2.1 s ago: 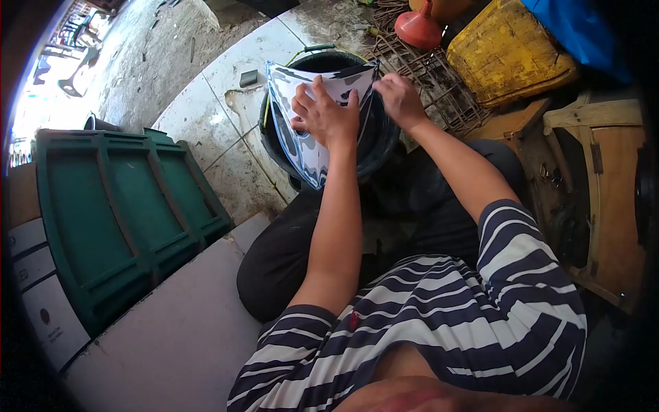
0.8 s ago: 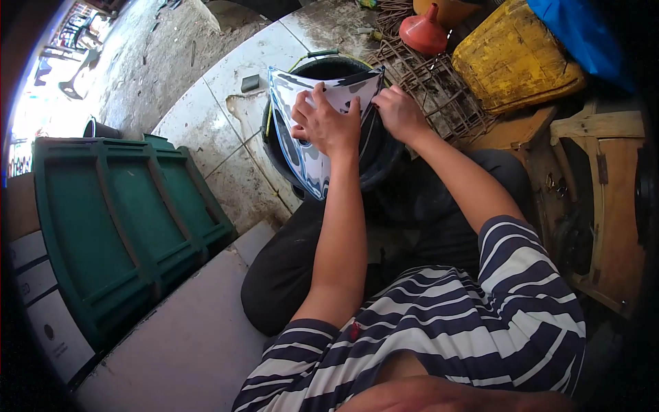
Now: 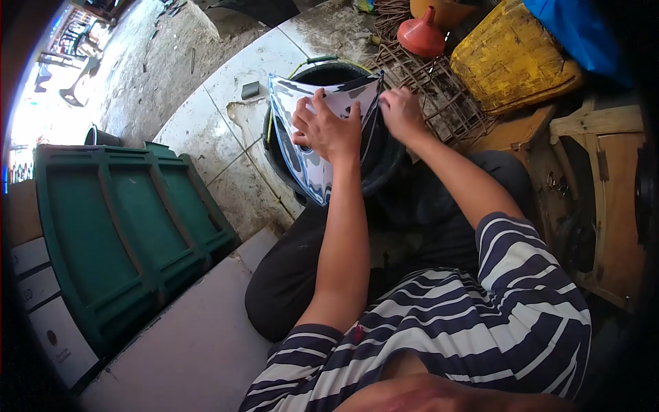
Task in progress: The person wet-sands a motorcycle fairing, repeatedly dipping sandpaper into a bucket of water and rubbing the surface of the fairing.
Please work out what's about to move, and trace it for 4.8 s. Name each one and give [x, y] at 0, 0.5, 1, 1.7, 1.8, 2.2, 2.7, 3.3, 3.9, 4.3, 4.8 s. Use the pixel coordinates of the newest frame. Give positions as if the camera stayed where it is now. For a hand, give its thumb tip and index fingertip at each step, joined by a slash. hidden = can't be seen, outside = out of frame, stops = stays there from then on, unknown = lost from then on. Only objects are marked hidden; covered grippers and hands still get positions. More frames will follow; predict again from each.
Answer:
small piece of sandpaper: [381, 98] [381, 95] [376, 105] [372, 110] [371, 114] [376, 102] [372, 112] [377, 100] [385, 81] [388, 87] [377, 100]
right hand: [380, 102]/[381, 101] [380, 97]/[381, 96] [378, 104]/[377, 104] [370, 114]/[373, 113] [372, 114]/[374, 113] [374, 106]/[378, 105] [373, 110]/[374, 110] [378, 100]/[378, 100] [384, 85]/[387, 85] [386, 89]/[391, 86] [375, 103]/[376, 97]

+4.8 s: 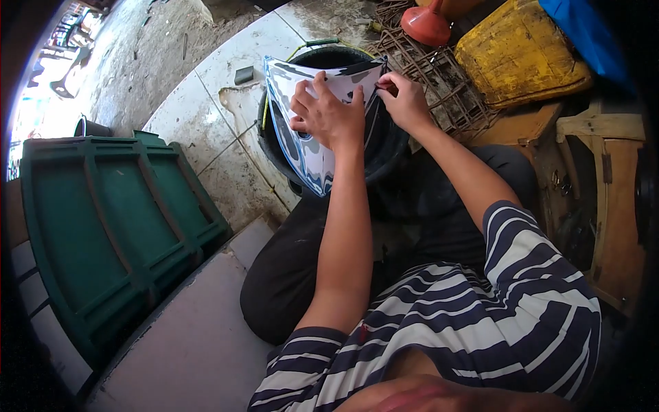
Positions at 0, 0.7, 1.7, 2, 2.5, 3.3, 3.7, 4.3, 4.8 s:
small piece of sandpaper: [381, 87] [386, 72] [378, 89] [378, 90] [377, 89] [381, 88] [382, 88] stops

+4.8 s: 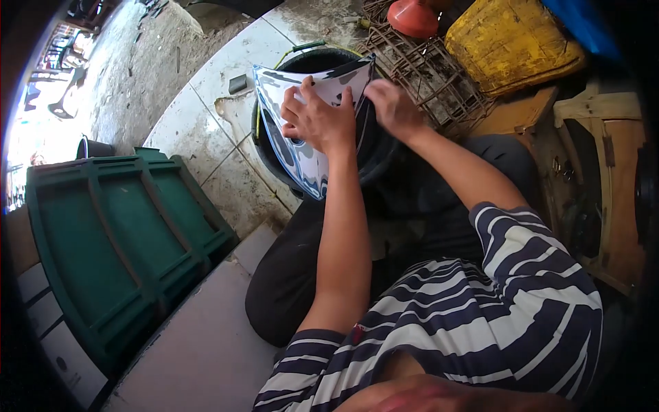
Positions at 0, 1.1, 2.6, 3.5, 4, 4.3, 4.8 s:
small piece of sandpaper: [368, 92] [366, 97] [348, 112] [335, 119] [330, 123] [328, 123] [343, 95]
left hand: [347, 92]/[308, 80] [347, 93]/[307, 81] [317, 89]/[279, 89] [311, 101]/[276, 89] stops
right hand: [375, 97]/[366, 90] [372, 102]/[365, 96] [357, 116]/[346, 110] [349, 118]/[338, 115] [342, 127]/[333, 125] [340, 128]/[330, 126] [355, 100]/[345, 95]

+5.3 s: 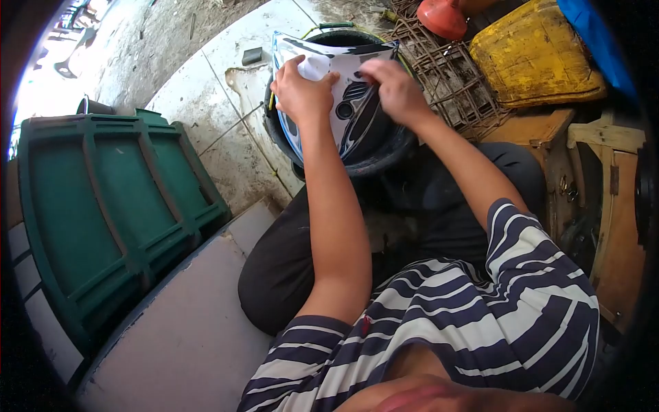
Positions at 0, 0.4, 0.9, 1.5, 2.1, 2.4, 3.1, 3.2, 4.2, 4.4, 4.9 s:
small piece of sandpaper: [364, 74] [364, 78] [368, 76] [373, 68] [368, 71] [371, 75] [351, 93] [365, 76] [366, 78] [363, 80] [374, 73]
right hand: [381, 81]/[363, 70] [375, 84]/[363, 74] [372, 82]/[369, 72] [381, 73]/[376, 69] [375, 88]/[368, 83] [376, 88]/[369, 82] [365, 99]/[357, 94] [373, 85]/[366, 80] [373, 95]/[368, 92] [371, 92]/[367, 87] [380, 85]/[378, 75]

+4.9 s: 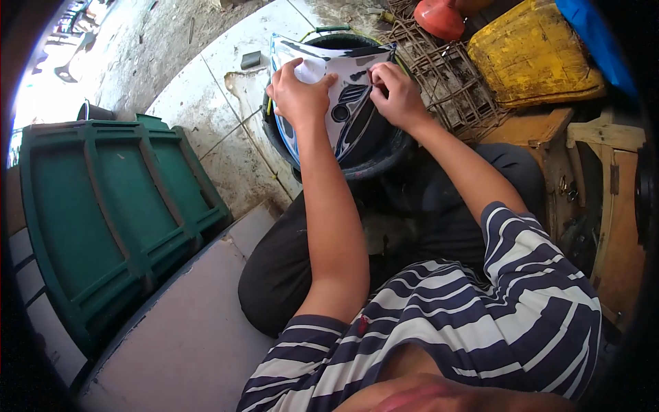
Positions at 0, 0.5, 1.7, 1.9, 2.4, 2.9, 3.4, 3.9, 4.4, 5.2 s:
triangular motorcycle fairing: [332, 91] [328, 92] [363, 113] [365, 110] [365, 110] [369, 110] [362, 114] stops
small piece of sandpaper: [371, 76] [382, 95] [398, 59] [377, 65] [375, 68] [375, 65] [361, 73] [364, 75] [367, 70] [369, 69]
left hand: [332, 80]/[301, 64] [355, 73]/[313, 46] [358, 70]/[327, 75] [355, 67]/[327, 66] [317, 66]/[307, 71] [321, 68]/[313, 72] [285, 70]/[282, 71] [276, 85]/[260, 91] [274, 85]/[259, 93] [303, 93]/[264, 99]
right hand: [377, 88]/[374, 78] [375, 98]/[381, 87] [397, 61]/[394, 48] [386, 72]/[376, 63] [378, 74]/[375, 66] [382, 70]/[374, 59] [369, 79]/[363, 67] [367, 81]/[358, 67] [373, 78]/[361, 64] [374, 75]/[371, 61]

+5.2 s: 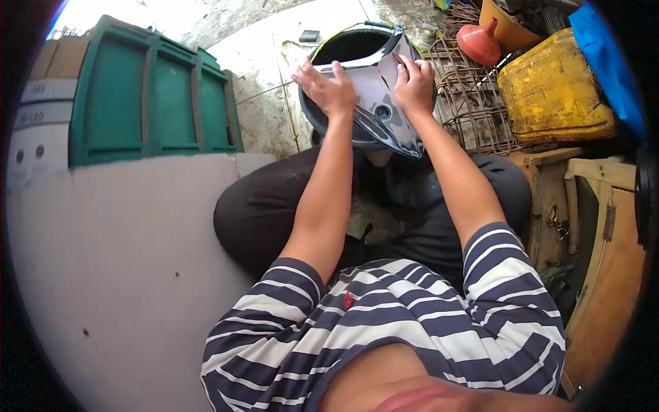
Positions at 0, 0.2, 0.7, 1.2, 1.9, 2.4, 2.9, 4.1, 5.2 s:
triangular motorcycle fairing: [377, 97] [378, 97] [359, 87] [357, 93] [355, 88] [355, 87] [353, 85] [353, 83] [359, 82]
small piece of sandpaper: [395, 62] [400, 65] [381, 90] [364, 79] [368, 62] [368, 80] [362, 115] [353, 87] [351, 131]
left hand: [336, 65]/[304, 60] [363, 94]/[323, 86] [342, 66]/[319, 45] [342, 81]/[328, 61] [341, 78]/[329, 60] stops
right hand: [398, 67]/[399, 55] [400, 69]/[398, 59] [382, 97]/[381, 85] [367, 88]/[361, 79] [381, 79]/[367, 76] [380, 84]/[361, 79] [374, 115]/[363, 113] [370, 90]/[349, 86] [368, 133]/[340, 133]

